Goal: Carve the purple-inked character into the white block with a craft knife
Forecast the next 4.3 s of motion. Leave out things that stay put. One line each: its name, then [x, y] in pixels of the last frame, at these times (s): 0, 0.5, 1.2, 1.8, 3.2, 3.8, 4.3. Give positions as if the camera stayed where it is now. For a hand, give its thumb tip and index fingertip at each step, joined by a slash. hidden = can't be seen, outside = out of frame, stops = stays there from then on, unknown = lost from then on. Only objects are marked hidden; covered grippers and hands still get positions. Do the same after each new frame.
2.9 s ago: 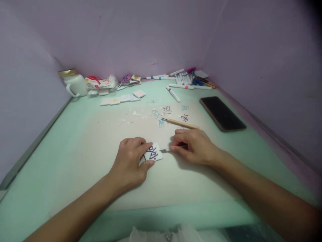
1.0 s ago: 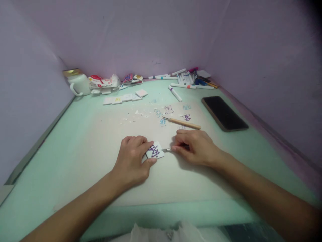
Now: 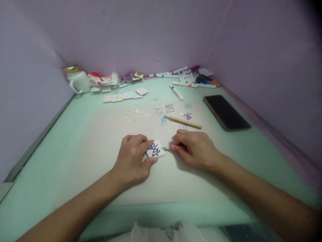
silver craft knife: [178, 147] [179, 148] [180, 148] [179, 148] [186, 138] [186, 137] [188, 136]
right hand: [173, 146]/[179, 150] [174, 147]/[181, 152] [175, 147]/[181, 152] [174, 147]/[180, 151] [178, 136]/[181, 142] [180, 133]/[181, 136] [180, 134]/[181, 138]

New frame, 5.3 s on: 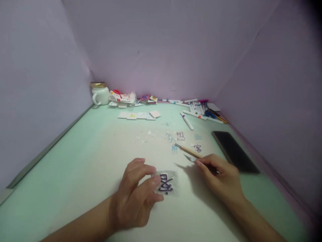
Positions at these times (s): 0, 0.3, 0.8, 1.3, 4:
white block with purple character: [166, 184] [160, 178] [162, 177] [160, 173] [158, 174]
silver craft knife: [207, 167] [206, 165] [208, 162] [207, 166] [201, 171]
left hand: [157, 192]/[160, 181] [152, 176]/[159, 157] [155, 182]/[164, 166] [152, 184]/[163, 161] [161, 184]/[159, 163]
right hand: [197, 160]/[197, 165] [197, 161]/[197, 165] [200, 159]/[200, 162] [199, 166]/[198, 167] [205, 173]/[198, 167]

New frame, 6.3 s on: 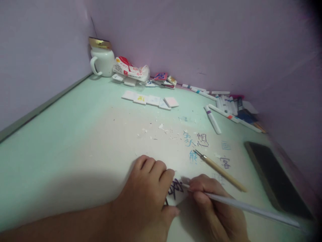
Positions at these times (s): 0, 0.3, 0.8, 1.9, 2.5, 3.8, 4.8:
white block with purple character: [175, 189] [175, 189] [176, 189] [176, 193] [177, 194] [178, 211] [195, 225]
silver craft knife: [232, 202] [233, 199] [235, 205] [235, 207] [237, 212] [235, 213] outside
left hand: [171, 202]/[176, 185] [171, 201]/[175, 186] [172, 201]/[175, 186] [164, 201]/[174, 185] [171, 204]/[182, 180] [170, 216]/[182, 198] [180, 234]/[195, 208]
right hand: [194, 191]/[191, 193] [197, 187]/[193, 194] [197, 187]/[198, 203] [196, 189]/[198, 210] [196, 191]/[201, 212] [223, 207]/[215, 196] [204, 217]/[202, 201]

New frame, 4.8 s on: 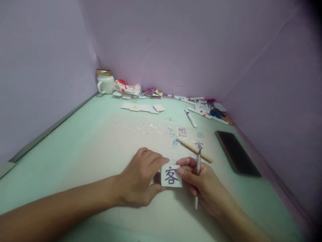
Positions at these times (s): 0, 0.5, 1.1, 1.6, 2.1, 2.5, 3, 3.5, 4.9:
white block with purple character: [171, 176] [172, 176] [172, 176] [169, 169] [169, 170] [169, 171] [169, 179] stops
silver craft knife: [198, 179] [201, 178] [200, 178] [200, 167] [204, 173] [232, 169] [220, 207] [216, 204] [213, 191]
left hand: [162, 184]/[169, 165] [164, 183]/[171, 163] [163, 184]/[171, 164] [162, 182]/[168, 157] [163, 177]/[165, 163] [163, 176]/[166, 163] [165, 186]/[165, 172] stops
right hand: [174, 167]/[178, 166] [178, 166]/[181, 167] [177, 165]/[179, 167] [185, 155]/[183, 156] [201, 161]/[194, 155] [213, 168]/[202, 164] [191, 197]/[185, 196] [187, 196]/[182, 194] [188, 186]/[186, 191]

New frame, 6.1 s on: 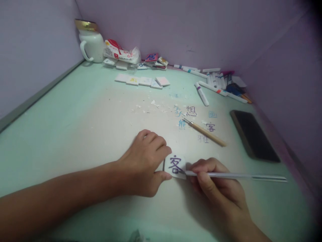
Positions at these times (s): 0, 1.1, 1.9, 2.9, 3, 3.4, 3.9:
white block with purple character: [175, 165] [176, 165] [178, 166] [178, 167] [178, 167] [174, 157] [179, 157]
silver craft knife: [231, 176] [239, 166] [239, 154] [234, 165] [234, 164] [246, 152] [250, 148]
left hand: [170, 171]/[169, 158] [170, 170]/[171, 158] [175, 180]/[176, 158] [175, 176]/[178, 157] [175, 177]/[177, 156] [181, 171]/[161, 156] [172, 164]/[168, 161]
right hand: [199, 172]/[194, 177] [209, 158]/[203, 163] [215, 152]/[207, 157] [204, 161]/[199, 167] [206, 163]/[200, 168] [223, 148]/[215, 154] [235, 142]/[223, 150]

